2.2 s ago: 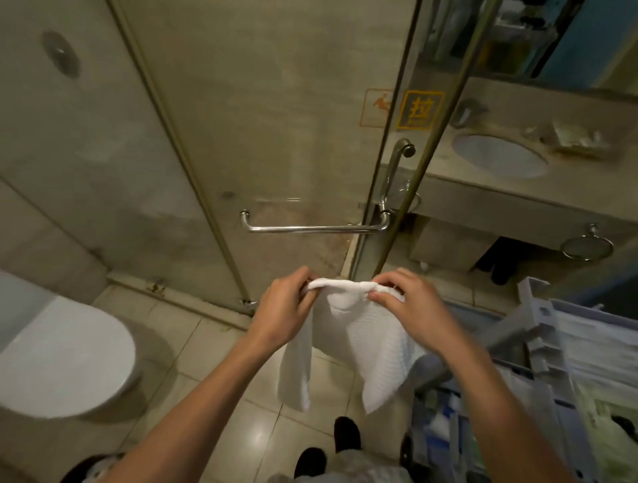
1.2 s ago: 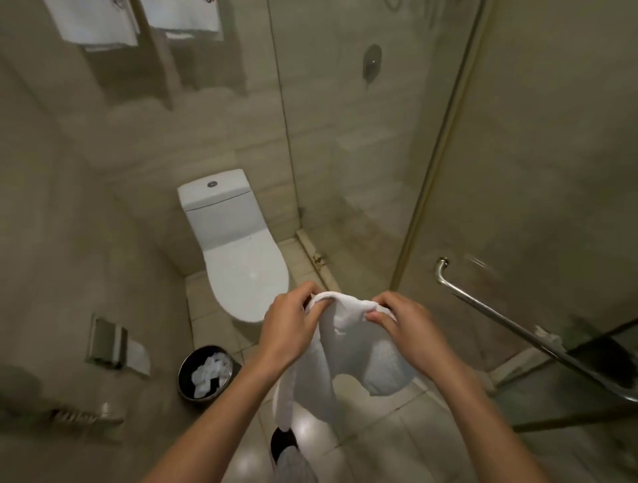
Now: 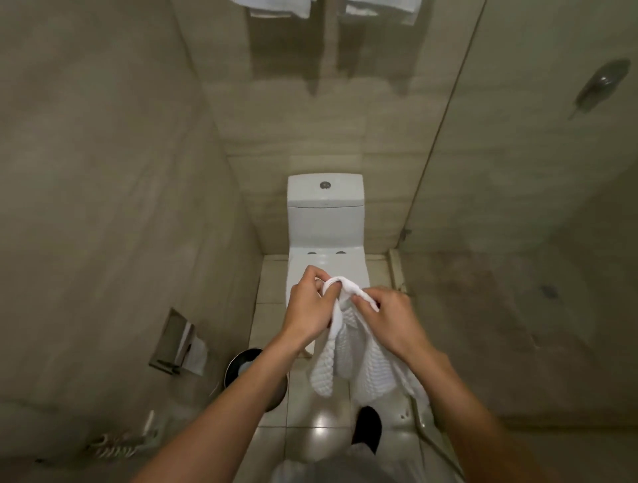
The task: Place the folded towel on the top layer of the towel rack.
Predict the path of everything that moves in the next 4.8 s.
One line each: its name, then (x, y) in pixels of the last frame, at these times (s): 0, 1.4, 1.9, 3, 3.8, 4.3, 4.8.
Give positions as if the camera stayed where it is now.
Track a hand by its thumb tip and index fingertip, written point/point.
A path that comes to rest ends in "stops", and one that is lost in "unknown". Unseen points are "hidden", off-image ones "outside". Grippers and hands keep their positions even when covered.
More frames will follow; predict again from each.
white textured towel: (349, 341) (331, 279) (324, 284) (341, 283) (344, 276) (336, 234) (316, 252)
left hand: (340, 281)/(332, 284) (329, 243)/(345, 217) (328, 247)/(331, 229) (329, 237)/(334, 226) (328, 233)/(328, 228) (316, 223)/(310, 220) (309, 218)/(303, 217)
right hand: (356, 298)/(362, 314) (339, 244)/(321, 238) (333, 244)/(317, 246) (334, 239)/(320, 231) (345, 248)/(345, 231) (364, 264)/(362, 251) (360, 254)/(366, 260)

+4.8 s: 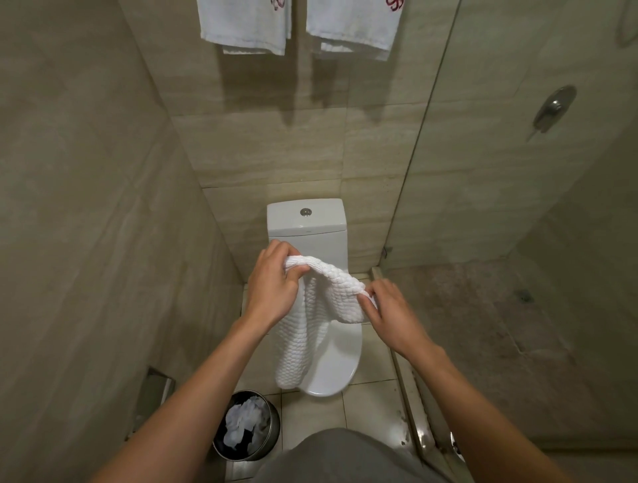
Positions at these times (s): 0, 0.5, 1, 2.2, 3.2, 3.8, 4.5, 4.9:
white textured towel: (314, 299) (320, 314) (325, 312) (332, 297) (333, 300) (330, 291) (322, 324) (327, 315)
left hand: (305, 264)/(298, 264) (279, 280)/(286, 272) (313, 285)/(310, 277) (330, 284)/(332, 281) (321, 272)/(332, 266) (312, 281)/(300, 291) (319, 286)/(319, 292) (326, 276)/(330, 282)
right hand: (360, 297)/(366, 302) (369, 290)/(370, 289) (375, 292)/(373, 278) (346, 284)/(349, 265) (344, 284)/(350, 267) (348, 284)/(355, 281) (335, 298)/(336, 304) (335, 294)/(325, 285)

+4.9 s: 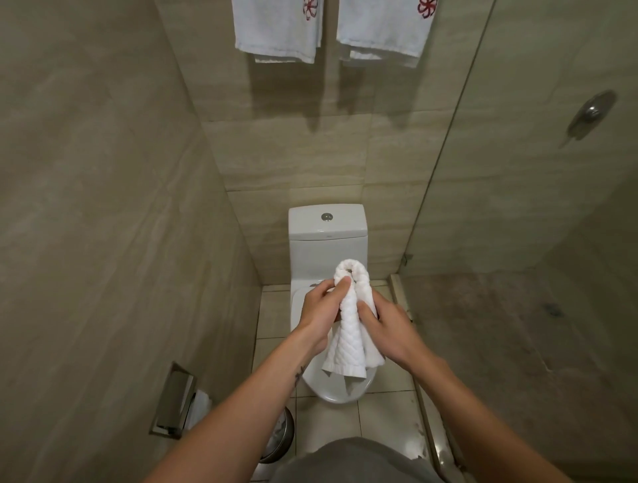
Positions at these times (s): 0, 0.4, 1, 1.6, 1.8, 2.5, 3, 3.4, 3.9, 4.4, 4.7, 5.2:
white textured towel: (351, 321) (351, 315) (353, 316) (359, 317) (364, 325) (357, 322) (356, 312) (358, 308) (370, 299) (378, 258) (365, 205) (343, 87)
left hand: (351, 282)/(354, 287) (350, 293)/(358, 277) (352, 288)/(358, 270) (339, 265)/(345, 288) (355, 283)/(351, 302) (338, 296)/(340, 302) (336, 292)/(340, 296) (336, 294)/(341, 298) (345, 289)/(353, 293) (351, 255)/(356, 259) (335, 201)/(337, 206) (297, 93)/(291, 86)
right hand: (360, 301)/(350, 291) (362, 303)/(349, 283) (357, 301)/(349, 286) (362, 328)/(349, 292) (366, 338)/(352, 315) (379, 329)/(381, 342) (373, 330)/(362, 337) (386, 324)/(375, 321) (400, 310)/(385, 295) (409, 260)/(397, 239) (401, 202)/(389, 186) (387, 87)/(381, 59)

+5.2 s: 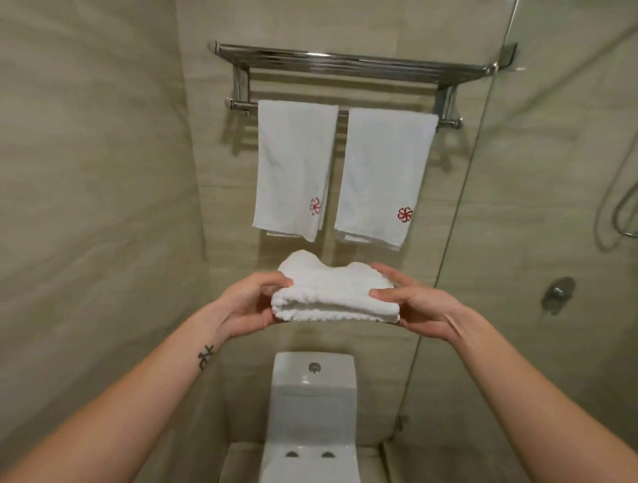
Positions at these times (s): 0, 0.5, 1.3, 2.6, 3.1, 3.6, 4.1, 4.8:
white textured towel: (334, 292) (363, 200) (428, 53) outside (306, 4) (305, 23) (305, 39) (303, 42)
left hand: (294, 292)/(290, 294) (328, 193)/(318, 183) (380, 28)/(382, 28) outside outside/(278, 1) (274, 9)/(275, 16) (272, 19)/(272, 32) (280, 9)/(277, 33)
right hand: (371, 296)/(367, 267) (407, 204)/(399, 180) (496, 50)/(467, 29) outside (333, 8)/outside (331, 24)/(337, 6) (329, 27)/(327, 35) (323, 23)/(322, 45)

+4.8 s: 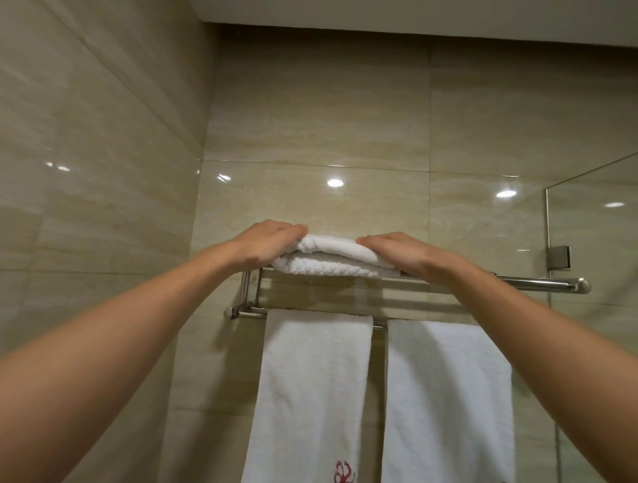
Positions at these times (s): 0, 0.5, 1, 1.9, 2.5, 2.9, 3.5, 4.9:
white textured towel: (333, 256) (335, 257) (346, 260) (346, 260) hidden hidden hidden hidden
left hand: (306, 225)/(301, 245) (309, 227)/(298, 253) (331, 294)/(338, 251) outside unknown
right hand: (359, 238)/(355, 258) (369, 241)/(377, 268) (421, 304)/(400, 265) outside unknown

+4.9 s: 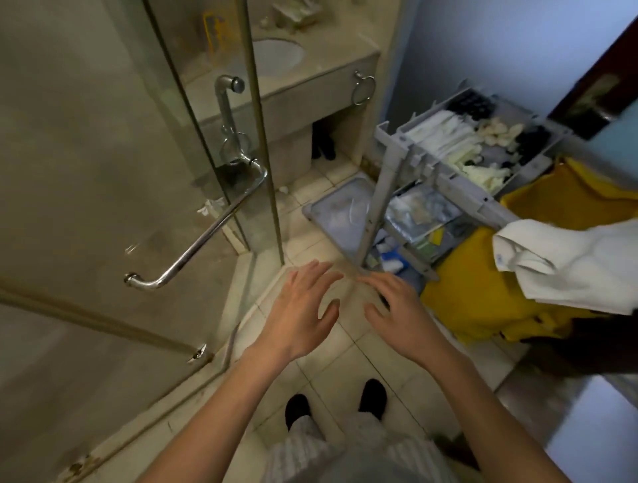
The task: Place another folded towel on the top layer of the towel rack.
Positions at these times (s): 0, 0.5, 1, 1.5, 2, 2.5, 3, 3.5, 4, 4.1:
white textured towel: (576, 263) (576, 263) (576, 263) (576, 263) (587, 264) (575, 272) (559, 275) (519, 269) (451, 258) (441, 260)
left hand: (337, 302)/(340, 274) (440, 295)/(443, 261) (534, 294)/(536, 265) (562, 268)/(562, 241) (588, 262)/(584, 223) (583, 240)/(578, 225) (559, 216)/(558, 209) (496, 230)/(496, 220) (458, 248)/(449, 229) (444, 246)/(436, 236)
right hand: (362, 302)/(361, 281) (463, 292)/(461, 268) (562, 285)/(552, 264) (593, 271)/(587, 250) (581, 249)/(580, 232) (586, 235)/(574, 223) (585, 220)/(574, 211) (552, 214)/(544, 210) (476, 240)/(475, 234) (461, 241)/(459, 233)

